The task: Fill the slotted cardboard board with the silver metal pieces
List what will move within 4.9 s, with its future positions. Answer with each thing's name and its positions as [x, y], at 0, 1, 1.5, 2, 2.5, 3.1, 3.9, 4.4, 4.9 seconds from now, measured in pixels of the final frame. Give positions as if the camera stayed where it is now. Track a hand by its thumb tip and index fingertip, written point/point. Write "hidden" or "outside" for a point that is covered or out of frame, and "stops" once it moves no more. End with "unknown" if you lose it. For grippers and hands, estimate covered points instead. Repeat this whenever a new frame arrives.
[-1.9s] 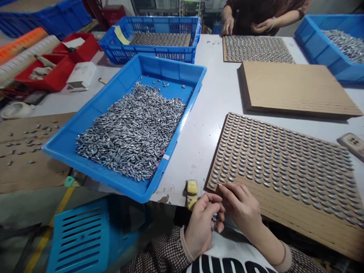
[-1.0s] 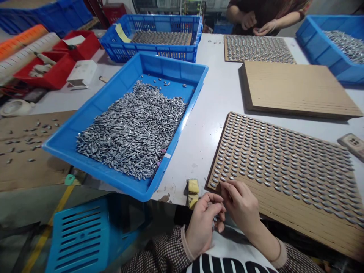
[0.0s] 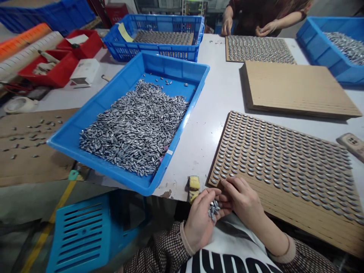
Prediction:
handful of silver metal pieces: [214, 210] [214, 210] [218, 217] [218, 218] [215, 211] [218, 213] [215, 216] [207, 218] [211, 207]
left hand: [213, 191]/[220, 193] [210, 188]/[222, 190] [226, 208]/[226, 197] [224, 205]/[226, 197] [216, 195]/[224, 192] [219, 196]/[227, 194] [218, 199]/[219, 194] [210, 195]/[213, 200] [225, 204]/[222, 201]
right hand: [228, 189]/[220, 182] [232, 204]/[221, 194] [244, 203]/[239, 200] [237, 189]/[232, 185] [237, 189]/[231, 184] [232, 207]/[221, 200] [237, 201]/[229, 197] [229, 194]/[220, 186] [235, 197]/[226, 189]

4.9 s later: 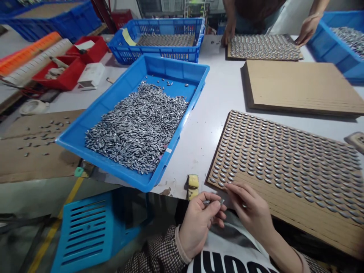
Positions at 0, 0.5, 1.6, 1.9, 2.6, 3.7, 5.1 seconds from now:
handful of silver metal pieces: [208, 205] [210, 204] [215, 215] [212, 206] [228, 218] [230, 216] [229, 204]
left hand: [222, 202]/[219, 199] [225, 203]/[219, 202] [218, 199]/[221, 197] [226, 202]/[225, 199] [240, 202]/[238, 201] [234, 203]/[237, 204] [250, 204]/[243, 201]
right hand: [232, 195]/[224, 187] [231, 212]/[224, 203] [233, 193]/[226, 189] [238, 198]/[230, 191] [245, 208]/[235, 196] [245, 175]/[238, 174] [257, 210]/[249, 209]

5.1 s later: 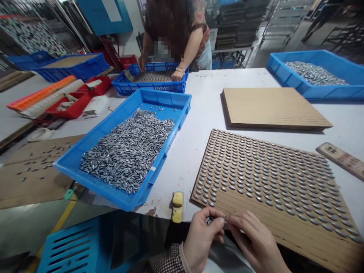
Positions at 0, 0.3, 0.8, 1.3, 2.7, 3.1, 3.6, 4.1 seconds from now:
handful of silver metal pieces: [209, 221] [212, 220] [212, 224] [213, 228] [212, 242] [210, 240] [205, 224] hidden
left hand: [227, 219]/[224, 218] [225, 223]/[223, 215] [227, 221]/[223, 220] [219, 212]/[219, 217] [218, 224]/[220, 226] [216, 224]/[221, 223] [218, 221]/[216, 221] [222, 219]/[224, 224]
right hand: [234, 227]/[226, 226] [241, 213]/[235, 209] [237, 197]/[230, 192] [234, 224]/[226, 214] [227, 198]/[221, 193] [225, 197]/[220, 193] [229, 221]/[224, 218] [230, 227]/[220, 219]

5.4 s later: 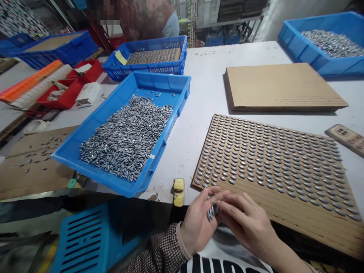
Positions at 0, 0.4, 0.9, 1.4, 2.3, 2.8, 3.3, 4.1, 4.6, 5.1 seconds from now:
handful of silver metal pieces: [212, 212] [212, 217] [205, 217] [202, 217] [209, 222] [205, 229] [201, 235] [213, 230] [218, 211] [215, 215]
left hand: [207, 189]/[217, 190] [215, 199]/[219, 196] [210, 199]/[213, 196] [208, 200]/[211, 199] [208, 197]/[216, 198] [221, 214]/[219, 212] [209, 227]/[207, 219] [217, 215]/[222, 216] [220, 209]/[221, 206] [222, 210]/[222, 210]
right hand: [227, 211]/[218, 202] [230, 215]/[219, 210] [233, 203]/[225, 199] [226, 187]/[220, 184] [224, 215]/[215, 212] unknown

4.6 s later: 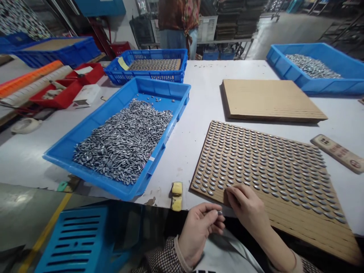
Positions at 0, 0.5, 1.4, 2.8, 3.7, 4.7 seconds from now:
handful of silver metal pieces: [217, 215] [214, 219] [208, 227] [207, 226] hidden hidden
left hand: [220, 212]/[220, 210] [222, 214]/[221, 214] [214, 215]/[214, 212] [211, 211]/[213, 210] unknown
right hand: [231, 193]/[227, 192] [229, 219]/[220, 215] [224, 197]/[218, 194] [233, 202]/[224, 196] unknown

